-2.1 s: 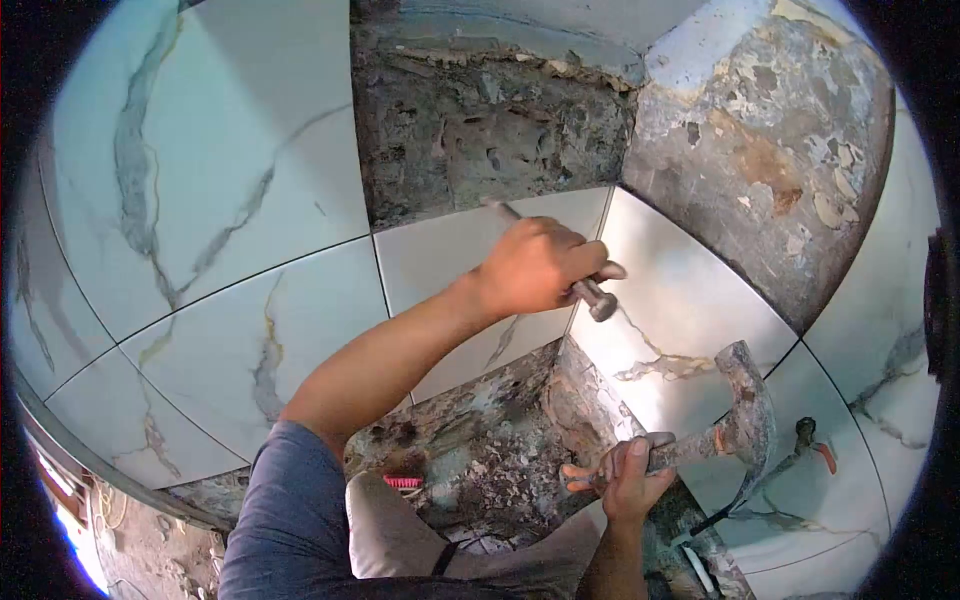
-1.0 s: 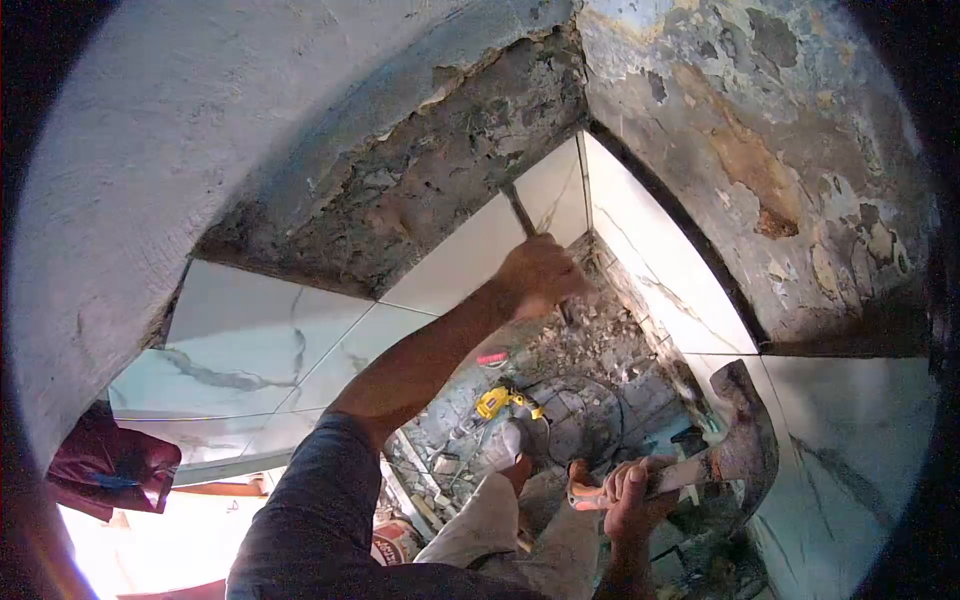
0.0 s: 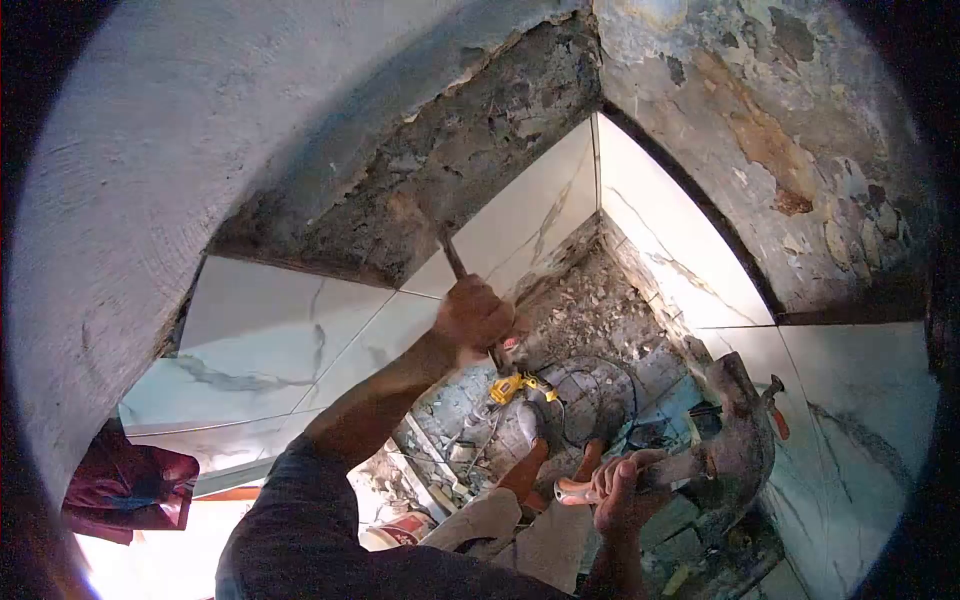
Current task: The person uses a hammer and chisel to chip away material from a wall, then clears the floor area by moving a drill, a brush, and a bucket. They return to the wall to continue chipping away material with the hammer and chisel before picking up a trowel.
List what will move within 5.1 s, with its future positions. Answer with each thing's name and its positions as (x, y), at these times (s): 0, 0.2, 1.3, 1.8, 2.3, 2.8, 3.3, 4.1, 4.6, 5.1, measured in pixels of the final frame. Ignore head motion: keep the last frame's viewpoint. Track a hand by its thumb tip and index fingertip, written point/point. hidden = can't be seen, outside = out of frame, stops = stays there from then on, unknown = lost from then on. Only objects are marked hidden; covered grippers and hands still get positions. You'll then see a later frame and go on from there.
claw hammer with orange handle: (694, 463) (696, 457) (616, 430) (654, 443) (585, 385) (633, 433) (400, 351) (324, 385) (411, 319) (584, 429)
steel chisel: (473, 295) (511, 284) (506, 263) (513, 247) (512, 249) (422, 273) (368, 201) (364, 191) (381, 204) (478, 270)
left hand: (506, 325)/(526, 304) (549, 324)/(578, 312) (539, 293)/(552, 287) (557, 262)/(551, 257) (556, 261)/(543, 258) (453, 252)/(458, 245) (383, 181)/(390, 192) (406, 168)/(407, 178) (403, 182)/(406, 202) (519, 309)/(522, 292)
right hand: (628, 456)/(630, 461) (631, 451)/(634, 454) (544, 458)/(568, 430) (568, 422)/(562, 431) (534, 404)/(534, 417) (573, 430)/(576, 444) (425, 410)/(451, 388) (412, 406)/(437, 390) (461, 377)/(482, 365) (556, 471)/(577, 452)

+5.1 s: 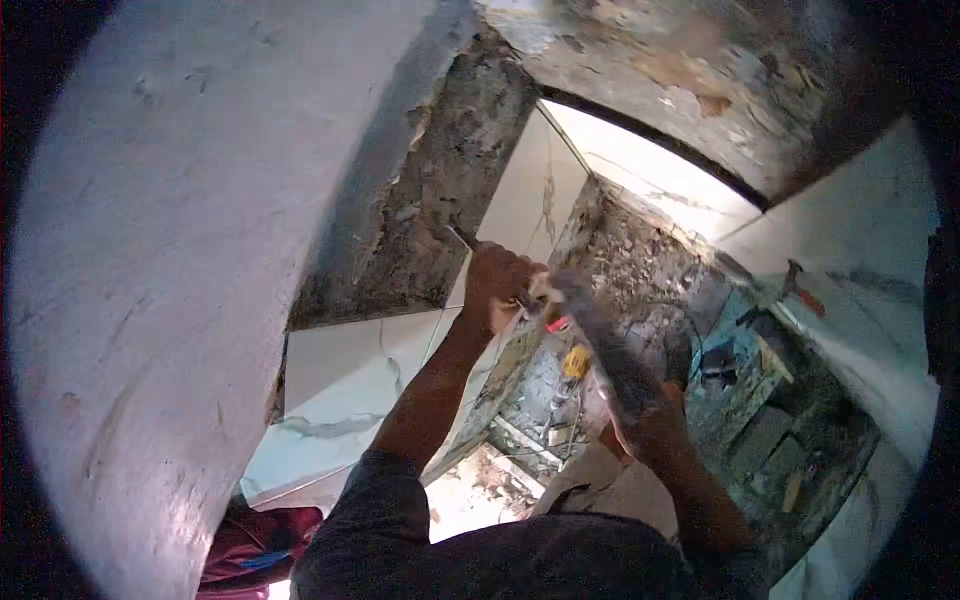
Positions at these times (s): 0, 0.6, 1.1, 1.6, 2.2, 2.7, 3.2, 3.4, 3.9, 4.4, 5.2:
claw hammer with orange handle: (612, 360) (693, 328) (725, 296) (733, 313) (620, 264) (664, 263) (688, 294) (684, 302) (705, 299) (677, 314) (605, 304)
steel chisel: (492, 268) (511, 225) (501, 228) (504, 215) (497, 209) (499, 177) (488, 240) (491, 247) (487, 230) (487, 277) (478, 237)
left hand: (535, 286)/(532, 272) (544, 237)/(535, 227) (546, 218)/(532, 218) (549, 231)/(538, 210) (542, 200)/(532, 194) (539, 157)/(532, 163) (531, 224)/(515, 238) (536, 234)/(522, 238) (528, 206)/(514, 224) (519, 295)/(511, 290) (527, 215)/(509, 235)
right hand: (602, 401)/(613, 380) (637, 344)/(649, 348) (661, 296)/(663, 314) (677, 320)/(674, 332) (592, 302)/(608, 316) (621, 298)/(635, 308) (634, 321)/(648, 334) (625, 325)/(640, 337) (619, 325)/(627, 343) (620, 336)/(637, 356) (628, 340)/(625, 348)

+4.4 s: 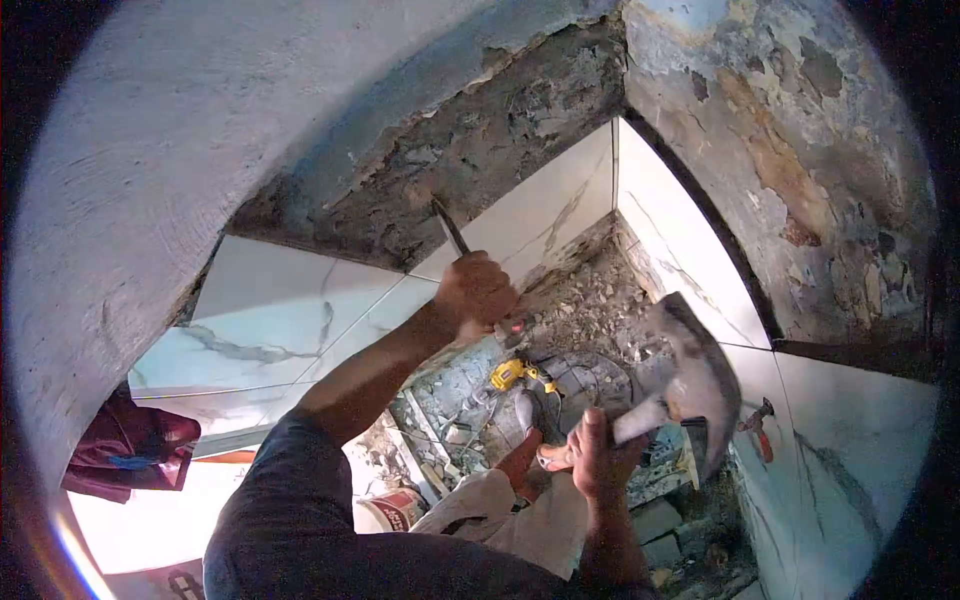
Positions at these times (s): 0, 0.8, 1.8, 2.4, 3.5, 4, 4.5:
claw hammer with orange handle: (654, 411) (585, 363) (697, 497) (577, 390) (685, 483) (683, 520) (645, 474)
steel chisel: (471, 267) (487, 223) (489, 224) (477, 241) (483, 244) (486, 244) (485, 235)
left hand: (496, 303)/(490, 293) (553, 228)/(522, 239) (546, 231)/(519, 240) (528, 263)/(503, 263) (545, 259)/(513, 264) (539, 260)/(519, 261) (535, 258)/(511, 255)
right hand: (586, 405)/(592, 431) (592, 413)/(583, 416) (574, 424)/(575, 422) (524, 412)/(540, 391) (594, 456)/(602, 452) (583, 463)/(587, 476) (537, 405)/(539, 413)

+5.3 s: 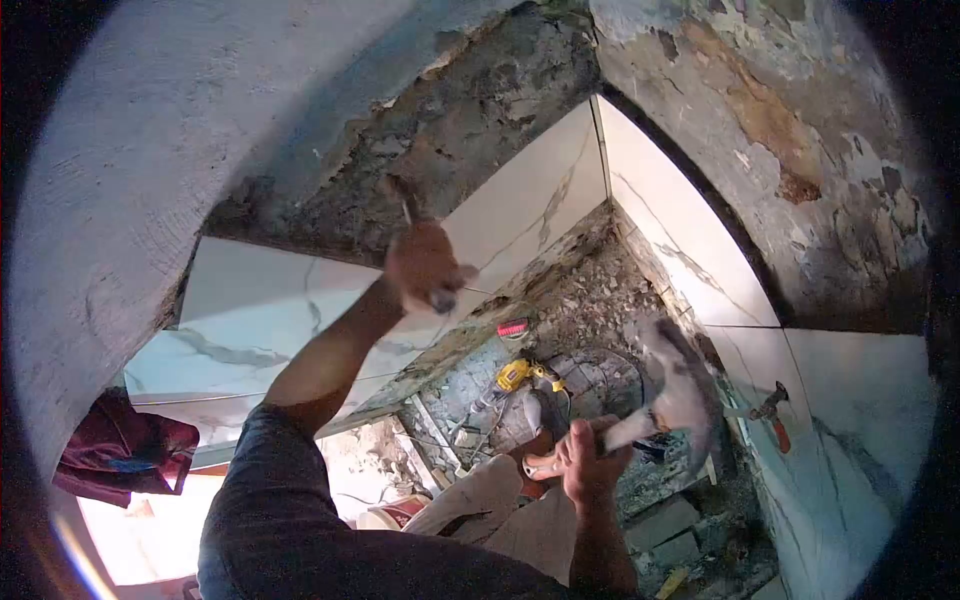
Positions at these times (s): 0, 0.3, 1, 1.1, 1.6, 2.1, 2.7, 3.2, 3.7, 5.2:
claw hammer with orange handle: (642, 423) (663, 433) (638, 465) (599, 458) (398, 492) (387, 557) (386, 553) (427, 544) (429, 555) (476, 562)
steel chisel: (422, 246) (470, 260) (445, 327) (438, 370) (439, 487) (469, 428) (538, 190) (474, 248) (466, 245) (538, 194)
left hand: (472, 286)/(443, 276) (531, 309)/(521, 299) (499, 392)/(478, 355) (495, 411)/(479, 360) (450, 512)/(453, 448) (441, 564)/(429, 519) (396, 548)/(391, 543) (436, 541)/(430, 535) (444, 556)/(438, 547) (472, 559)/(476, 555)
right hand: (575, 420)/(584, 433) (586, 425)/(597, 439) (557, 458)/(566, 469) (533, 475)/(549, 479) (430, 536)/(461, 518) (462, 408)/(457, 425) (535, 207)/(543, 188) (473, 264)/(478, 228) (464, 259)/(471, 230) (536, 207)/(533, 189)

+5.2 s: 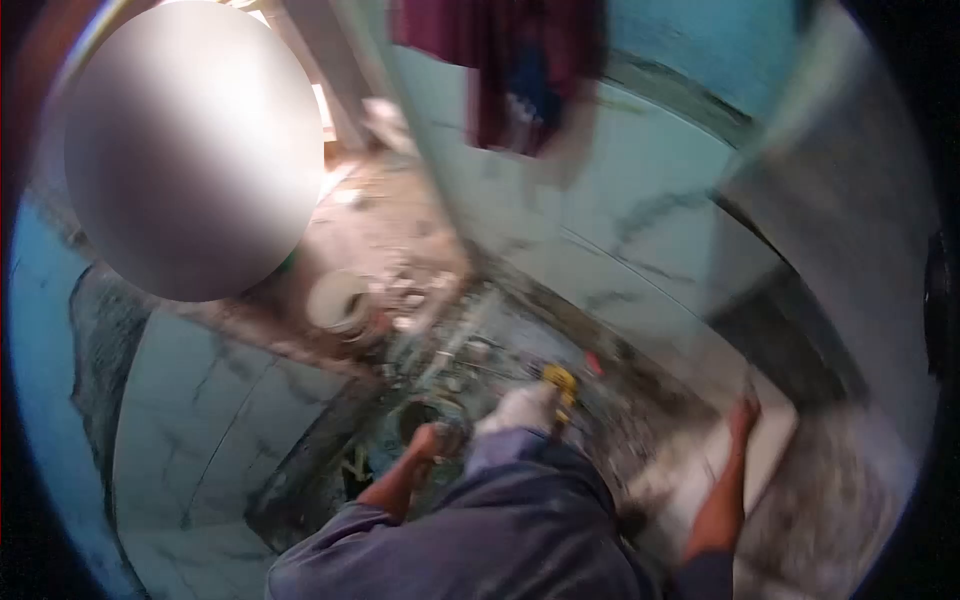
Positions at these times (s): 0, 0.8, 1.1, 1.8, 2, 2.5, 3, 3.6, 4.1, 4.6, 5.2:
claw hammer with orange handle: (446, 441) (439, 413) (455, 393) (596, 394) (658, 435) (657, 454) (648, 450) (634, 490) (670, 482) (689, 474) (677, 497)
steel chisel: (747, 394) (752, 397) (767, 406) (688, 437) (682, 444) (668, 436) (705, 417) (738, 398) (686, 421) (715, 406) (738, 396)
left hand: (449, 437)/(451, 437) (449, 420)/(455, 411) (457, 408)/(465, 401) (588, 410)/(600, 406) (656, 451)/(668, 447) (671, 456)/(666, 445) (657, 437)/(648, 442) (740, 404)/(738, 400) (691, 426)/(680, 426) (728, 400)/(716, 411) (757, 380)/(754, 393)
right hand: (742, 397)/(747, 389) (749, 404)/(756, 400) (758, 410)/(765, 410) (687, 438)/(693, 431) (665, 458)/(660, 450) (629, 478)/(642, 457) (624, 469)/(630, 458) (606, 499)/(609, 497) (647, 491)/(652, 484) (669, 476)/(669, 472) (669, 473)/(659, 473)

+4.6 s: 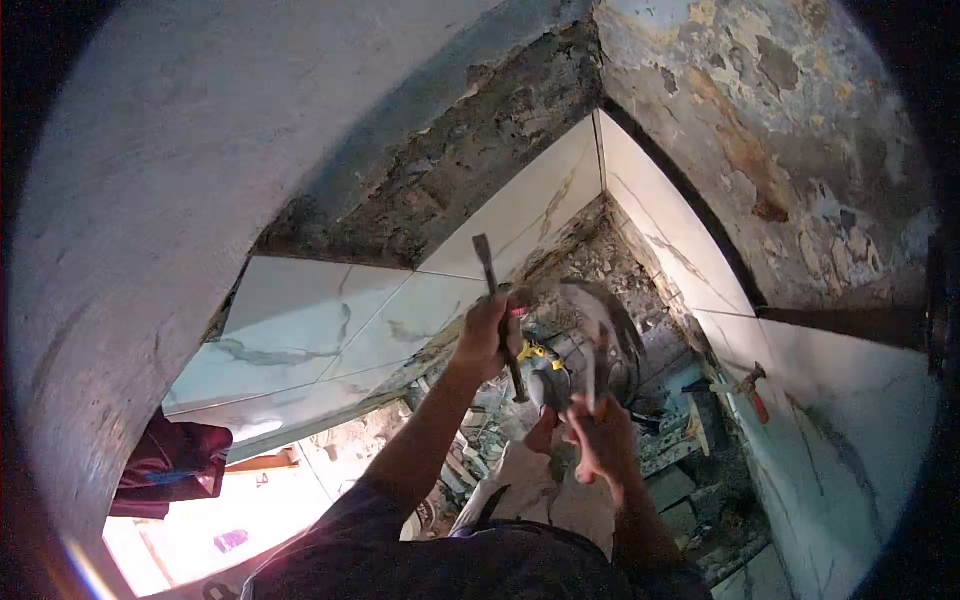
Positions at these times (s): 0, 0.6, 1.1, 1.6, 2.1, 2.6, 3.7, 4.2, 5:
claw hammer with orange handle: (595, 367) (624, 388) (630, 427) (596, 347) (583, 334) (579, 330) (688, 441) (643, 409) (632, 377)
steel chisel: (499, 318) (515, 251) (529, 237) (533, 231) (531, 230) (531, 227) (537, 225) (542, 219) (543, 216)
left hand: (497, 294)/(513, 309) (501, 210)/(518, 220) (506, 197)/(523, 212) (509, 196)/(526, 209) (512, 196)/(528, 208) (512, 195)/(528, 205) (522, 190)/(540, 200) stops
right hand: (570, 414)/(574, 400) (574, 402)/(574, 406) (537, 382)/(546, 385) (544, 362)/(552, 362) (533, 365)/(548, 352) (540, 360)/(551, 362) (638, 412)/(628, 423) (554, 373)/(557, 371) (551, 368)/(565, 355)

